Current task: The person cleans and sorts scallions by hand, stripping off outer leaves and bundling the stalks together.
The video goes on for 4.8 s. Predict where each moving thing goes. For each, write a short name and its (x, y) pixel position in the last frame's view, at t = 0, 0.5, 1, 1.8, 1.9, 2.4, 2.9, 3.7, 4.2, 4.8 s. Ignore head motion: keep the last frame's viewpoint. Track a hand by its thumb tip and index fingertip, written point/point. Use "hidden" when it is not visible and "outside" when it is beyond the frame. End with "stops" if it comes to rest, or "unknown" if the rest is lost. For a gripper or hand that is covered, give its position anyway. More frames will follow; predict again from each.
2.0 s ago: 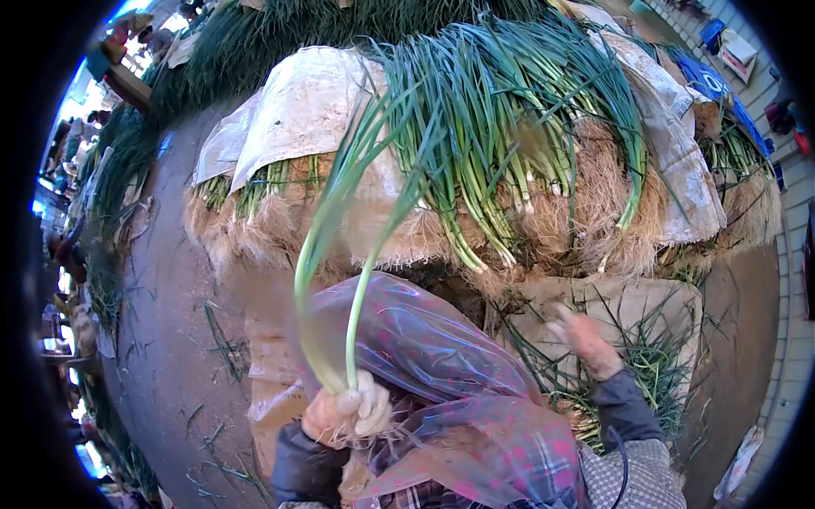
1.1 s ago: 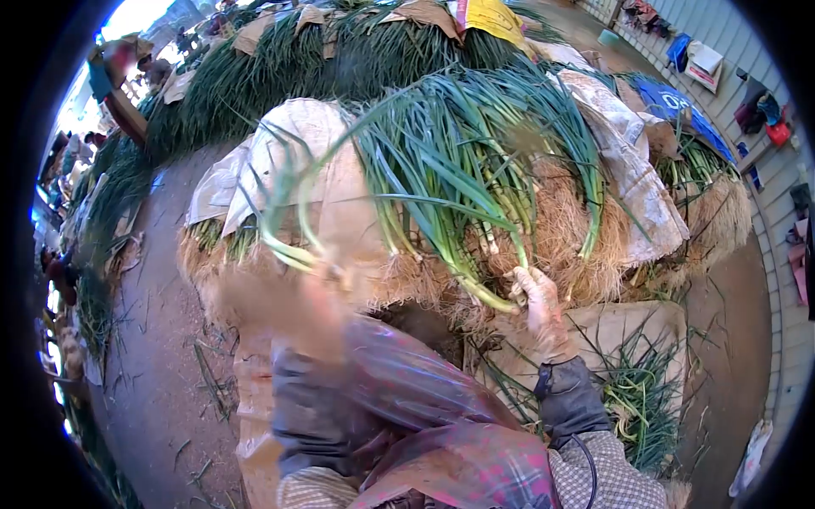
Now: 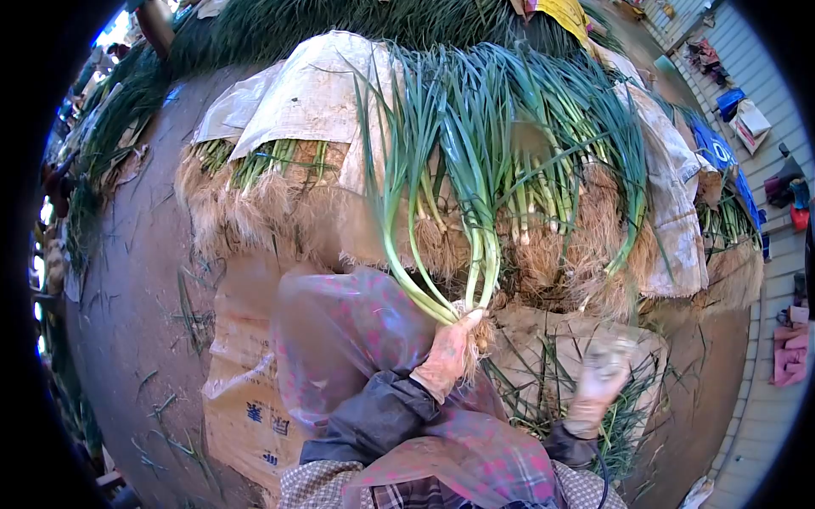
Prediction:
left hand: (479, 315)/(486, 313) (486, 321)/(484, 319) (482, 322)/(485, 319) (455, 304)/(480, 312) (461, 311)/(484, 316) (454, 309)/(474, 311) (448, 308)/(471, 307) (453, 310)/(467, 301) (478, 309)/(488, 312) (484, 318)/(489, 324)
right hand: (633, 348)/(623, 351) (484, 227)/(497, 230) (505, 293)/(508, 300) (535, 298)/(520, 293) (486, 272)/(468, 266) (475, 266)/(461, 270) (492, 277)/(485, 273) (566, 419)/(570, 412) (492, 330)/(488, 309) (473, 241)/(490, 210)

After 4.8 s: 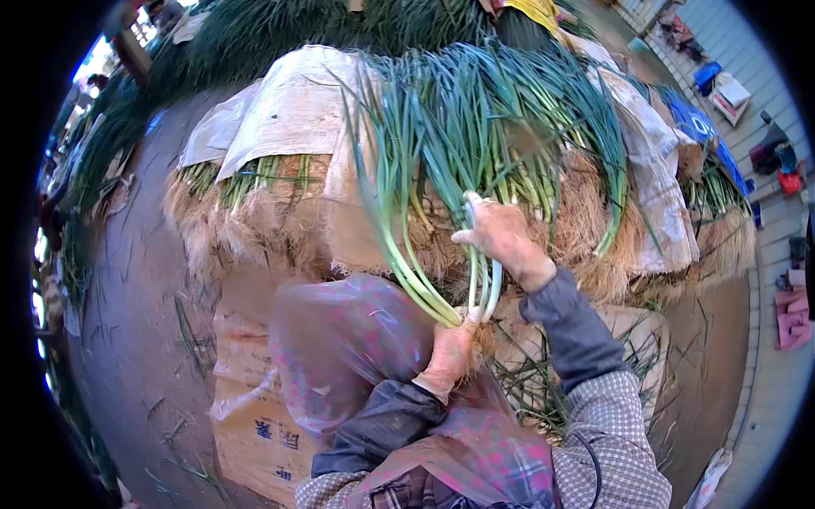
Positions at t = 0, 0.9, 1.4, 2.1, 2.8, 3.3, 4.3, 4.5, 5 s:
bunch of scallions: (427, 216) (422, 216) (413, 222) (349, 223) (333, 227) (361, 227) (348, 211) (365, 216) (380, 218)
left hand: (477, 311)/(483, 317) (477, 311)/(484, 314) (456, 308)/(471, 300) (435, 303)/(442, 292) (416, 318)/(415, 307) (424, 304)/(433, 315) (429, 282)/(441, 270) (443, 297)/(446, 285) (396, 323)/(412, 307)
right hand: (459, 237)/(472, 205) (467, 150)/(462, 157) (458, 271)/(445, 281) (494, 209)/(487, 226) (410, 238)/(431, 233) (418, 254)/(434, 228) (456, 274)/(457, 265) (451, 278)/(457, 292) (521, 162)/(514, 160)

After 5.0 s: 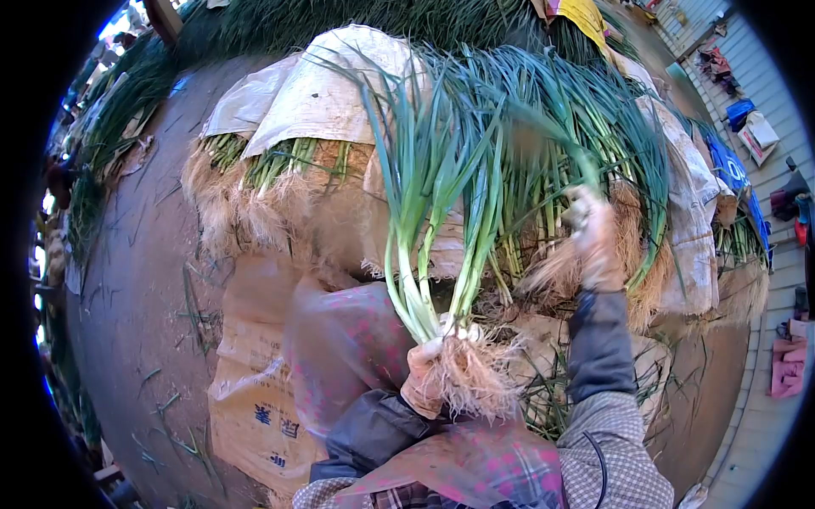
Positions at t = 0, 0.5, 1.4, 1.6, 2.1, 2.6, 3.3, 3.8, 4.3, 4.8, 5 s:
bunch of scallions: (433, 229) (434, 231) (464, 241) (463, 238) (458, 241) (464, 238) (461, 240) (463, 243) (449, 240) (464, 248) (462, 247)
scallion with roots: (579, 163) (535, 204) stops
small clump of scallions: (507, 248) (513, 254) (522, 257) (512, 253) (512, 252) (512, 253) (510, 254) (506, 260) hidden hidden hidden
left hand: (439, 343)/(454, 327) (482, 337)/(490, 334) (504, 346)/(504, 334) (500, 345)/(498, 335) (500, 339)/(488, 325) (502, 342)/(493, 330) (493, 341)/(499, 328) (502, 342)/(504, 327) (478, 315)/(493, 313) (488, 329)/(502, 327) (491, 333)/(500, 328)
right hand: (579, 191)/(570, 187) (520, 245)/(526, 259) (535, 289)/(512, 298) (513, 245)/(499, 257) (535, 327)/(522, 328) (556, 312)/(587, 275) (513, 322)/(511, 294) (515, 345)/(531, 335) (594, 343)/(597, 336) (507, 342)/(494, 337) (505, 328)/(497, 330)

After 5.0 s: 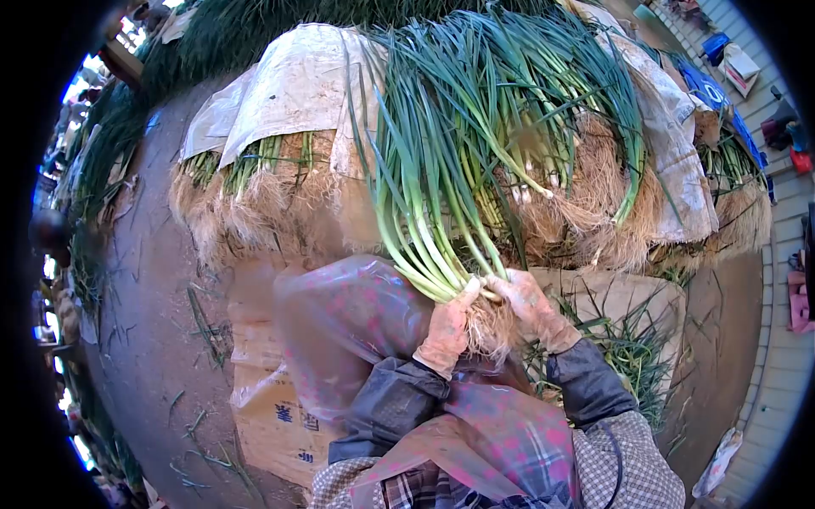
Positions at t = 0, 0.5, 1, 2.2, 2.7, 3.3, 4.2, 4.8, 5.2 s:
bunch of scallions: (427, 204) (406, 203) (400, 200) (436, 211) (431, 191) (434, 244) (412, 197) (441, 213) (449, 217)
left hand: (471, 285)/(481, 279) (457, 285)/(475, 286) (455, 282)/(471, 285) (479, 292)/(480, 273) (513, 274)/(522, 265) (499, 405)/(502, 379) (495, 296)/(508, 271) (497, 320)/(501, 300) (496, 323)/(496, 305)
right hand: (487, 278)/(480, 282) (517, 217)/(511, 223) (492, 232)/(484, 237) (517, 341)/(517, 320) (617, 303)/(601, 284) (459, 153)/(433, 166) (538, 262)/(546, 274) (515, 227)/(506, 231) (594, 343)/(610, 337)

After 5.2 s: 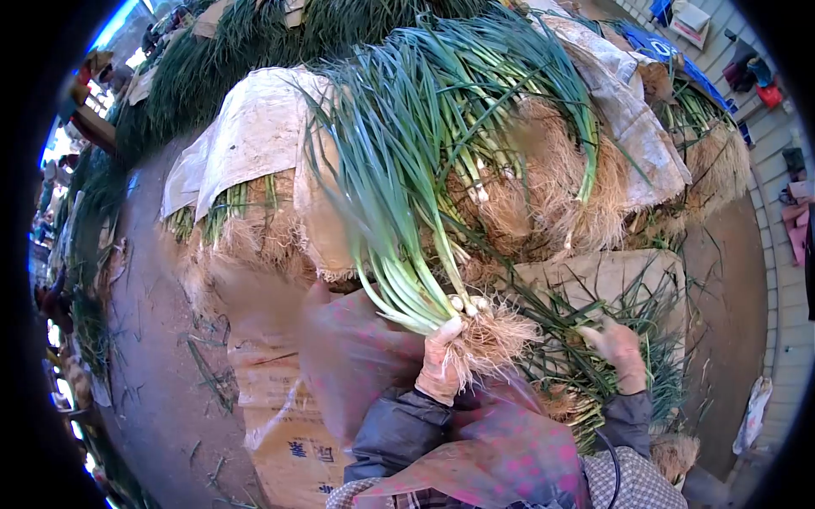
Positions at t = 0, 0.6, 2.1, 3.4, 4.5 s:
bunch of scallions: (395, 229) (402, 241) (410, 245) (412, 243) (429, 228)
left hand: (461, 324)/(459, 306) (481, 333)/(480, 319) (496, 332)/(483, 300) (496, 324)/(488, 301) (498, 335)/(485, 304)
right hand: (583, 327)/(601, 317) (488, 272)/(481, 276) (502, 343)/(501, 333) (514, 304)/(506, 303) (481, 330)/(495, 320)

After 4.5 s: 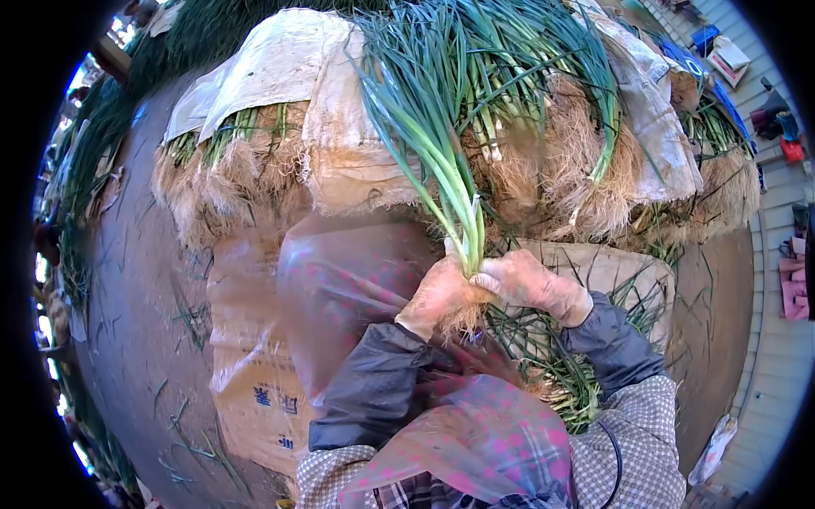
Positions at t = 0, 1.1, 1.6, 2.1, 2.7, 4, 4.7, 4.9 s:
bunch of scallions: (439, 172) (432, 161) (422, 182) (405, 195) (413, 190) (400, 185) (391, 187) (399, 193)
scallion with roots: (611, 127) (606, 137) (520, 184) (492, 193) (515, 193) (511, 187) (448, 189) (462, 198)
left hand: (493, 294)/(484, 260) (512, 284)/(520, 260) (501, 300)/(507, 291) (460, 305)/(477, 293) (478, 304)/(489, 287) (460, 293)/(471, 285) (434, 285)/(443, 269) (438, 289)/(448, 272)
right hand: (476, 284)/(492, 277) (592, 152)/(600, 171) (526, 249)/(524, 243) (515, 209)/(494, 206) (508, 238)/(538, 203) (490, 225)/(483, 230) (514, 302)/(510, 319) (530, 323)/(539, 325)

